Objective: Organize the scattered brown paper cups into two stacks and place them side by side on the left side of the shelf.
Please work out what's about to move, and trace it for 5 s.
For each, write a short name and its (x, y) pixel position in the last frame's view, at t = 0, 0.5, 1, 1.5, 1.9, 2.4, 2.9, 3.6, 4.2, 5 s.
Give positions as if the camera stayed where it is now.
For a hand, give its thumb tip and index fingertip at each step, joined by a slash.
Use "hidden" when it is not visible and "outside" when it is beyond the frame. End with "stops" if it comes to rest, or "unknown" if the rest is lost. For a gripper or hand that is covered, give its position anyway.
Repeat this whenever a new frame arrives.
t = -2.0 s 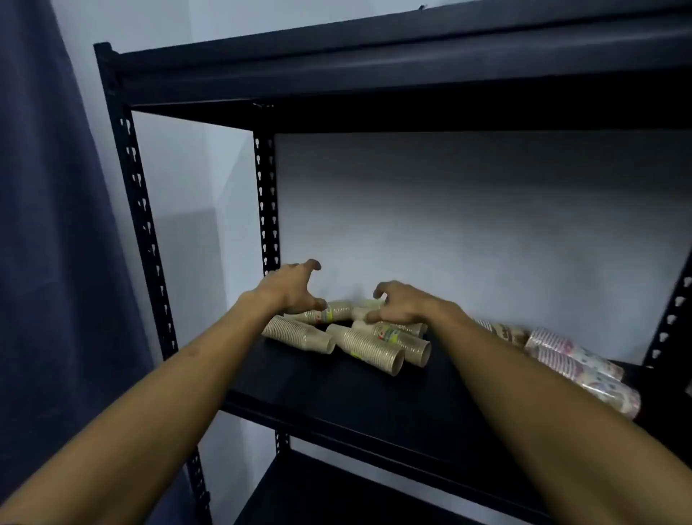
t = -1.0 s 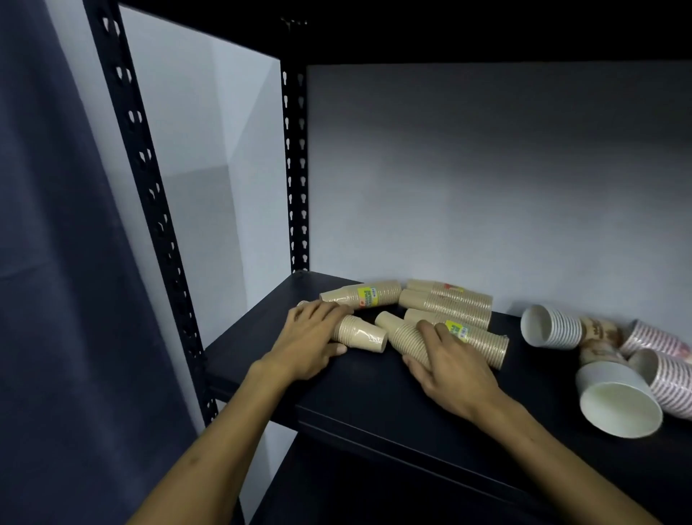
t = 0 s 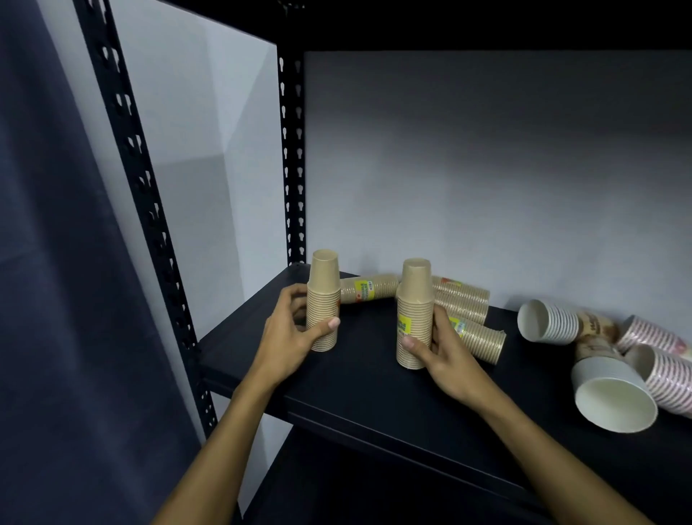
stack of brown paper cups: (323, 301) (326, 302) (325, 302) (304, 306) (268, 308) (242, 308) stops
stack of brown paper cups: (414, 314) (416, 315) (379, 308) (338, 304) (303, 305) (278, 302) (278, 297) stops
left hand: (338, 322)/(314, 289) (345, 325)/(315, 291) (334, 328)/(316, 297) (302, 333)/(302, 298) (272, 338)/(269, 300) (252, 334)/(237, 305) (246, 329)/(231, 301) (245, 333)/(233, 300) (268, 326)/(204, 286) (398, 354)/(383, 330)
right hand: (401, 335)/(409, 304) (396, 340)/(428, 301) (367, 336)/(378, 304) (334, 333)/(339, 292) (304, 337)/(301, 299) (273, 332)/(279, 300) (273, 328)/(276, 297) (275, 328)/(279, 299) (319, 354)/(326, 319) (425, 385)/(417, 360)

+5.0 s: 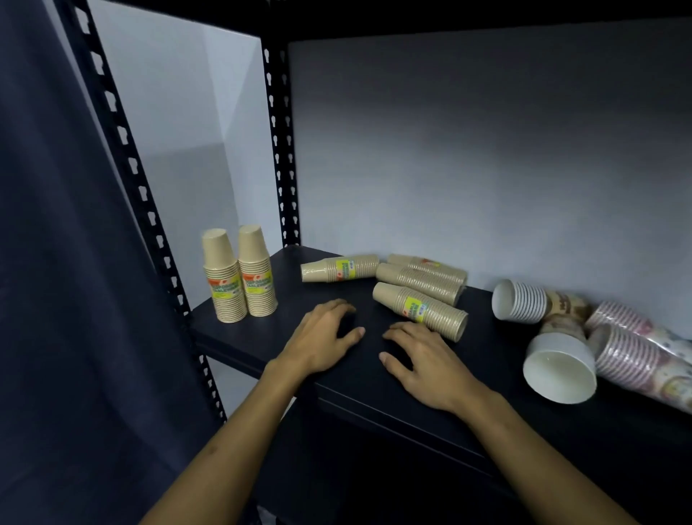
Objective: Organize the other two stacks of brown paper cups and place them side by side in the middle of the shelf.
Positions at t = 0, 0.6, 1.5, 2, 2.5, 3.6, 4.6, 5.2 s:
stack of brown paper cups: (341, 268) (341, 268) (345, 266) (346, 268) (358, 261) (365, 270) (372, 274) (360, 279)
stack of brown paper cups: (421, 311) (421, 311) (416, 303) (429, 298) (447, 287) (445, 290) (445, 294) (422, 291)
left hand: (363, 326)/(355, 304) (359, 327)/(357, 307) (334, 272)/(334, 257) (345, 280)/(333, 257) (383, 251)/(351, 244) (369, 285)/(358, 260) (374, 295)/(367, 267) (357, 300)/(353, 269)
right hand: (382, 353)/(382, 331) (384, 347)/(392, 331) (429, 318)/(436, 294) (434, 320)/(449, 294) (441, 311)/(452, 298) (436, 308)/(449, 287) (426, 317)/(445, 299) (401, 317)/(421, 295)

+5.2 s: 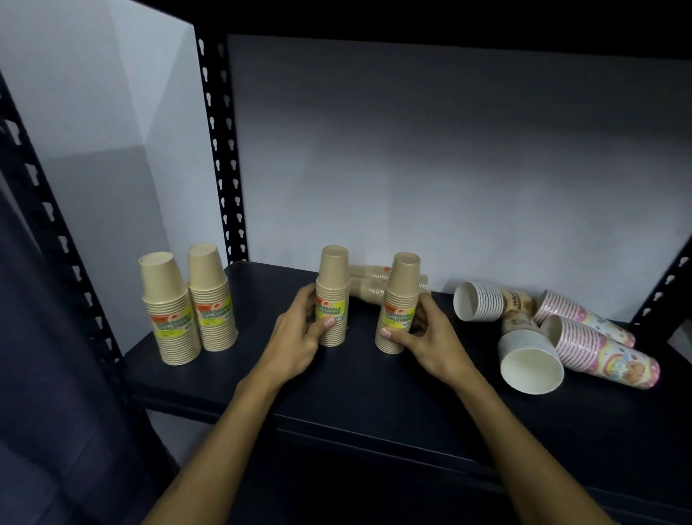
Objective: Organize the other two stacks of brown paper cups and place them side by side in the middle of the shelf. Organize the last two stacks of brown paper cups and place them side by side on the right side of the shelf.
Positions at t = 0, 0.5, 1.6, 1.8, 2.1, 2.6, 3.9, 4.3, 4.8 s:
stack of brown paper cups: (332, 296) (290, 289) (270, 268) stops
stack of brown paper cups: (399, 303) (333, 291) (309, 258) stops
stack of brown paper cups: (371, 290) (371, 290) (371, 290) (371, 290) (371, 290) (371, 290) (401, 294) (391, 296) (398, 275)
stack of brown paper cups: (374, 272) (374, 272) (374, 272) (374, 272) (374, 272) (374, 272) (403, 279) (405, 288) (418, 279)
left hand: (333, 319)/(324, 286) (295, 313)/(275, 283) (292, 326)/(253, 301) (319, 334)/(301, 317) (360, 321)/(352, 304) (374, 258)/(357, 263) (392, 283)/(369, 287) (387, 282)/(361, 278) (397, 287)/(379, 256)
right hand: (382, 333)/(397, 307) (322, 323)/(331, 289) (315, 319)/(324, 291) (337, 330)/(336, 314) (390, 322)/(389, 315) (413, 291)/(415, 286) (425, 290)/(424, 294) (416, 293)/(411, 297) (409, 313)/(411, 292)

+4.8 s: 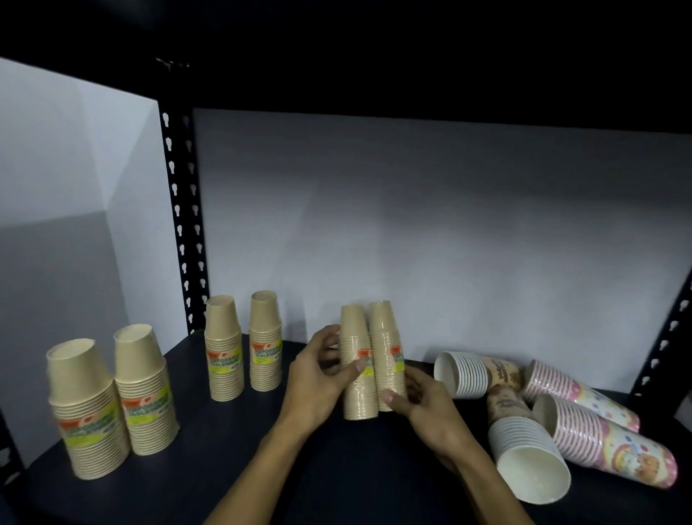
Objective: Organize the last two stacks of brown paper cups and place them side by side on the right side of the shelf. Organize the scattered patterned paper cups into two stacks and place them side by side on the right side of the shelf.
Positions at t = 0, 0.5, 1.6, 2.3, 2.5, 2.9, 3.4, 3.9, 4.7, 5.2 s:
stack of brown paper cups: (358, 362) (361, 379) (361, 375) (346, 381) (311, 389) (239, 396) (224, 388) (223, 385) (226, 392) (226, 392)
stack of brown paper cups: (388, 355) (398, 370) (398, 377) (383, 385) (350, 392) (276, 395) (262, 384) (263, 381) (272, 384) (272, 384)
left hand: (365, 366)/(345, 329) (378, 398)/(353, 343) (359, 403)/(355, 361) (345, 412)/(342, 374) (310, 420)/(307, 379) (238, 429)/(234, 386) (222, 421)/(212, 382) (219, 419)/(206, 378) (372, 476)/(366, 445) (507, 454)/(484, 440)
right hand: (381, 394)/(384, 368) (382, 419)/(392, 383) (381, 409)/(401, 374) (364, 425)/(380, 379) (330, 436)/(348, 381) (254, 444)/(280, 375) (244, 431)/(269, 376) (243, 431)/(268, 380) outside/(401, 475) outside

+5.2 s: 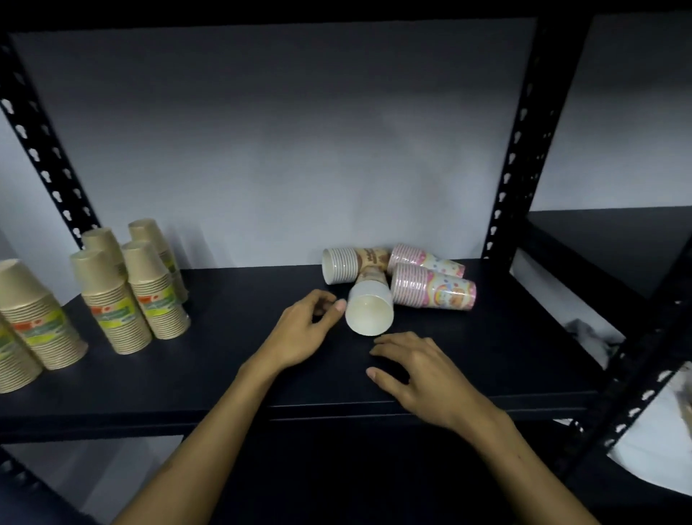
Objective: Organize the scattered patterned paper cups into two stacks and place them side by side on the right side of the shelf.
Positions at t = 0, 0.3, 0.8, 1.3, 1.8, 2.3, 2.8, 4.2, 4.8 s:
stack of brown patterned cups: (370, 302) (372, 303) (368, 299) (369, 293) (370, 297) (364, 303) (365, 302) (362, 302) (418, 304)
stack of pink patterned cups: (434, 289) (434, 289) (434, 289) (433, 289) (438, 293) (426, 297) (423, 297) (412, 302) (472, 307)
left hand: (344, 303)/(339, 302) (383, 268)/(358, 290) (377, 286)/(367, 300) (376, 291)/(369, 283) (382, 327)/(361, 277) (378, 339)/(350, 284) (379, 337)/(355, 288) (381, 336)/(349, 294) (439, 340)/(407, 294)
right hand: (369, 370)/(367, 350) (428, 340)/(432, 330) (436, 331)/(439, 323) (450, 317)/(469, 280) (461, 297)/(479, 266) (421, 292)/(440, 258) (421, 323)/(438, 295) (419, 333)/(421, 297) (480, 344)/(479, 306)

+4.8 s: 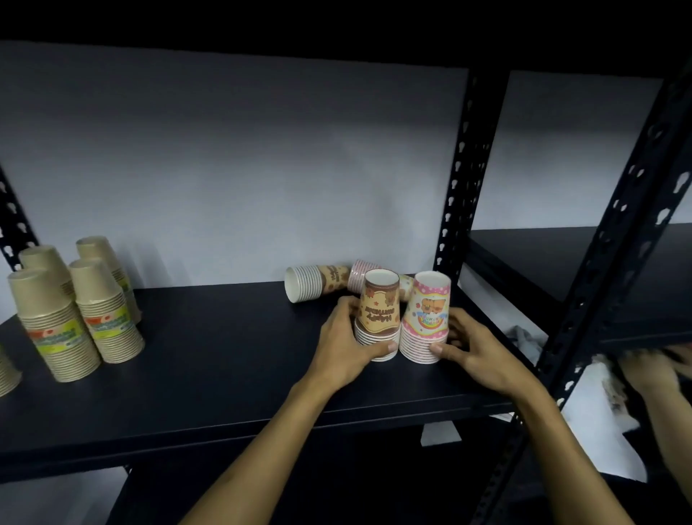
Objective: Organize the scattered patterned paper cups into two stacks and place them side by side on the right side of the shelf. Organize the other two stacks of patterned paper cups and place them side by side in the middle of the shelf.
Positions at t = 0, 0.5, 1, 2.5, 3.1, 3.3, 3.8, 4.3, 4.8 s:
stack of brown patterned cups: (318, 280) (318, 280) (339, 265) (265, 288) (257, 309) (256, 309) (255, 313) stops
stack of pink patterned cups: (373, 275) (373, 275) (386, 276) (327, 283) (308, 307) stops
left hand: (397, 348)/(368, 306) (355, 265)/(342, 252) (353, 273)/(344, 259) (274, 287)/(261, 247) (271, 312)/(239, 269) (268, 316)/(243, 285) (266, 319)/(243, 285) (266, 332)/(245, 292) (257, 304)/(222, 264)
right hand: (433, 349)/(432, 315) (455, 245)/(447, 242) (418, 282)/(414, 276) (325, 260)/(330, 249) (294, 288)/(304, 254) (291, 291)/(309, 272) (295, 298)/(312, 269) (298, 308)/(312, 273) (297, 275)/(318, 236)

